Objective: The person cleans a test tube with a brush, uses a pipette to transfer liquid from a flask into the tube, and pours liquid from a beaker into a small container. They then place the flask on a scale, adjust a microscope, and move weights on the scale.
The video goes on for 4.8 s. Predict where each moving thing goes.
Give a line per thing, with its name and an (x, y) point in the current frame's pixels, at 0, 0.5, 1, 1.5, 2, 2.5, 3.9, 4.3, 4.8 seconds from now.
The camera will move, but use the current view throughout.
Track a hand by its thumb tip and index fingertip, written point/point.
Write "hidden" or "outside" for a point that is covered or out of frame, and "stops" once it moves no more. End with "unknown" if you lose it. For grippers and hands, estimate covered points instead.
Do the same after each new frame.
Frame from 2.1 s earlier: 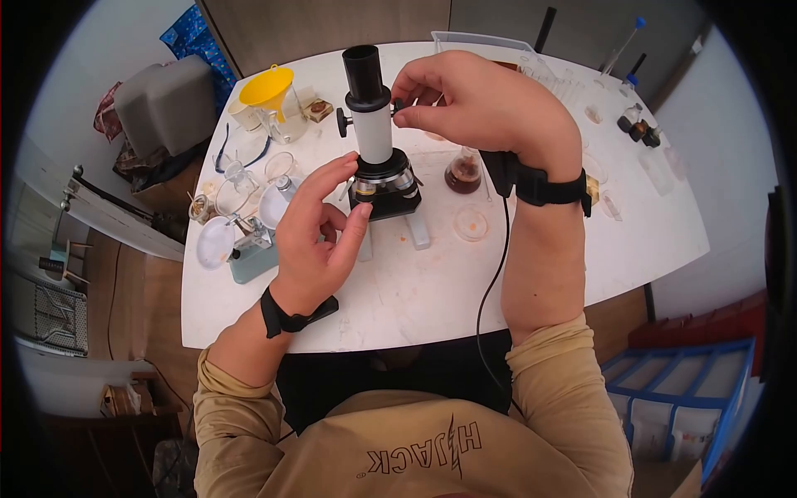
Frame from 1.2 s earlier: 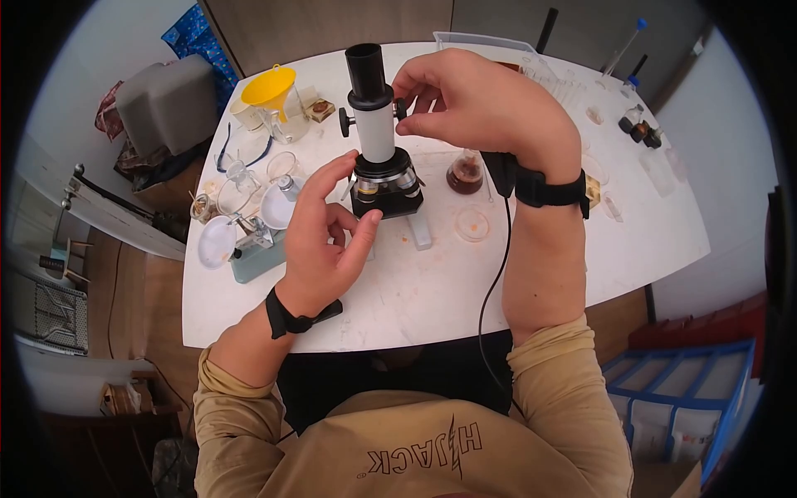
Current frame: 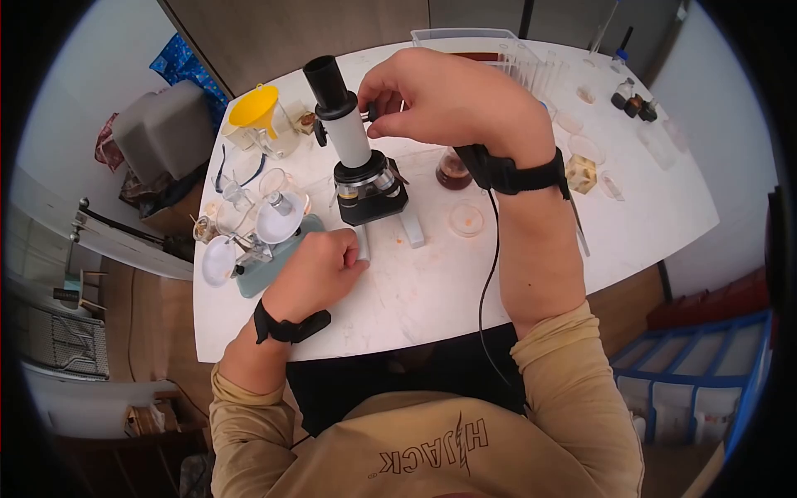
white and black microscope: (361, 164) (363, 140) stops
glass microscope slide: hidden hidden hidden hidden hidden (380, 166) (473, 214) (468, 214) hidden
left hand: (360, 265)/(342, 264) (364, 238)/(345, 243) (368, 238)/(343, 248) stops
right hand: (378, 129)/(372, 108) (379, 103)/(375, 87) (393, 126)/(394, 90) (398, 195)/(397, 166) (381, 194)/(396, 171) (388, 188)/(405, 181) (490, 225)/(485, 209) (486, 229)/(481, 208) (460, 239)/(460, 194)

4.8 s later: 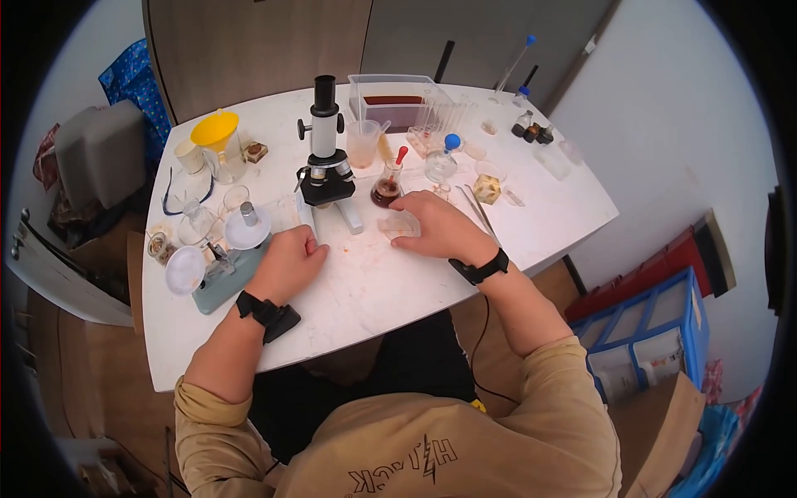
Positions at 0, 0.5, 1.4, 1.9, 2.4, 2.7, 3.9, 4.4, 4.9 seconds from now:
clear petri dish: (398, 228) (398, 225) (421, 128) hidden hidden hidden hidden hidden hidden
right hand: (400, 241)/(397, 206) (401, 240)/(399, 207) (419, 138)/(417, 115) (411, 163)/(406, 141) (415, 167)/(410, 157) (413, 171)/(407, 154) (346, 255)/(343, 230) (319, 248)/(337, 222) (304, 227)/(324, 202)

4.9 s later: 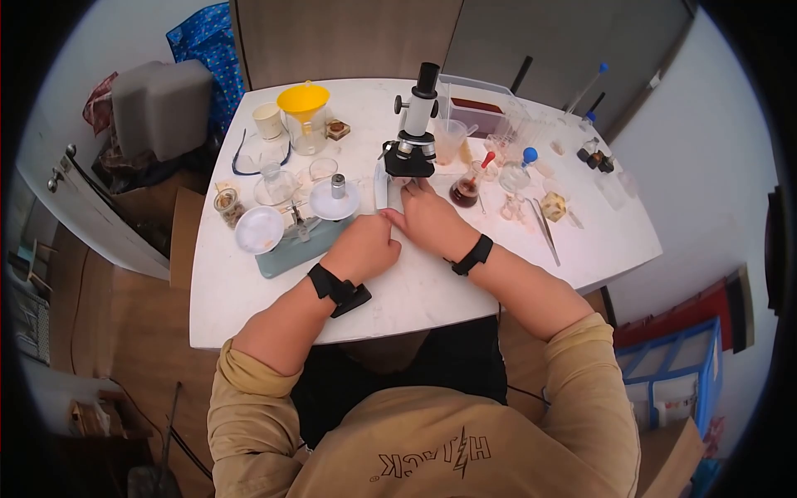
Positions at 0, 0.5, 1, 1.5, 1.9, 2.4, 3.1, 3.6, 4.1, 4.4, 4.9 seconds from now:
white and black microscope: (413, 138) (397, 106) (392, 100) stops
teal two-pan balance scale: (301, 229) (301, 229) (301, 229) (303, 229) (304, 230) (364, 224) (398, 192) (390, 177) stops
left hand: (391, 241)/(382, 243) (390, 240)/(381, 243) (402, 248)/(388, 252) (416, 298)/(395, 286) (421, 297)/(398, 284) (417, 296)/(397, 285) (421, 295)/(400, 286) (421, 294)/(400, 288) (419, 294)/(399, 288) (419, 294)/(397, 287) (433, 279)/(407, 271)
right hand: (386, 210)/(407, 189) (382, 168)/(395, 155) (391, 170)/(389, 153) (348, 247)/(331, 205) (348, 245)/(342, 207) (405, 246)/(395, 203) (430, 227)/(436, 194) (419, 208)/(425, 170) (417, 198)/(428, 159) (438, 196)/(446, 171) (492, 146)/(502, 141)

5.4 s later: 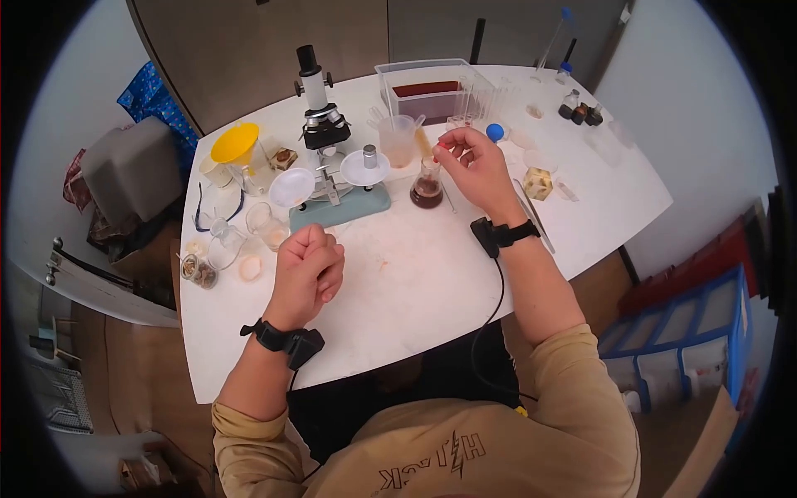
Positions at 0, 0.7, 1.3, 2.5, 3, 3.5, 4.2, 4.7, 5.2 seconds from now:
dropper with red bulb: (440, 153) (459, 138) (461, 138) (466, 133) (450, 105) (416, 117) (406, 134) stops
left hand: (342, 249)/(313, 261) (346, 249)/(319, 262) (349, 251)/(322, 262) (355, 253)/(329, 264) (350, 251)/(326, 261) (353, 253)/(324, 264) (353, 251)/(326, 263) (341, 255)/(313, 271) (205, 272)/(181, 267)
right hand: (437, 154)/(443, 143) (467, 131)/(468, 128) (474, 129)/(474, 127) (481, 125)/(480, 118) (461, 93)/(460, 90) (418, 108)/(417, 106) (411, 135)/(411, 125) (292, 211)/(280, 194) (253, 241)/(235, 202)

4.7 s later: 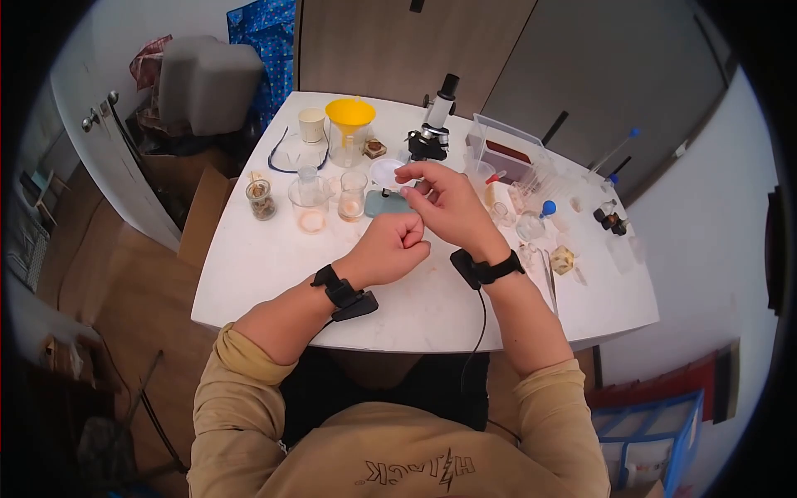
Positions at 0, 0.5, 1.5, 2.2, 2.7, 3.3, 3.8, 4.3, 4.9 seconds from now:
large glass beaker: (310, 197) (306, 197) (312, 202) (385, 226) (386, 236) (388, 234) (390, 233) stops
small glass beaker: (352, 195) (352, 195) hidden hidden (437, 244) stops
small clear glass bottle: (523, 256) (523, 256) (523, 256) (523, 256) (528, 252) (502, 253) (461, 255) stops
left hand: (424, 244)/(399, 245) (306, 198)/(281, 181) (337, 224)/(302, 185) (412, 253)/(404, 202) (407, 255)/(401, 199) (398, 259)/(397, 225) stops
right hand: (409, 191)/(405, 174) (349, 197)/(347, 159) (400, 239)/(397, 225) (446, 248)/(443, 224) (531, 252)/(550, 230) (507, 258)/(517, 237) (468, 256)/(475, 234) (502, 233)/(515, 218) (487, 229)/(494, 212)

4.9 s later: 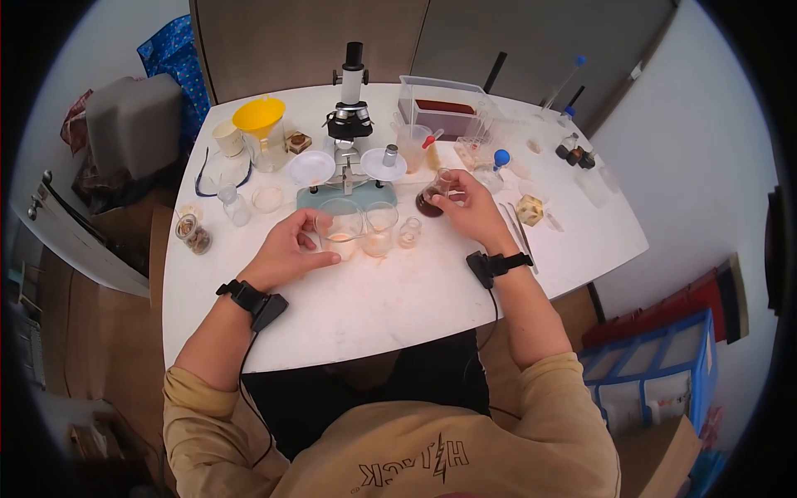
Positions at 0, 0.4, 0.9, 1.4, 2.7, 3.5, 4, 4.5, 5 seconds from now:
glass conical flask: (435, 195) (438, 174) (386, 168) (372, 191) (373, 187) (371, 179) (371, 177) (372, 175) (440, 149)
right hand: (434, 198)/(439, 177) (437, 174)/(443, 151) (383, 183)/(378, 147) (382, 203)/(361, 175) (382, 202)/(350, 195) (383, 206)/(349, 202) unknown

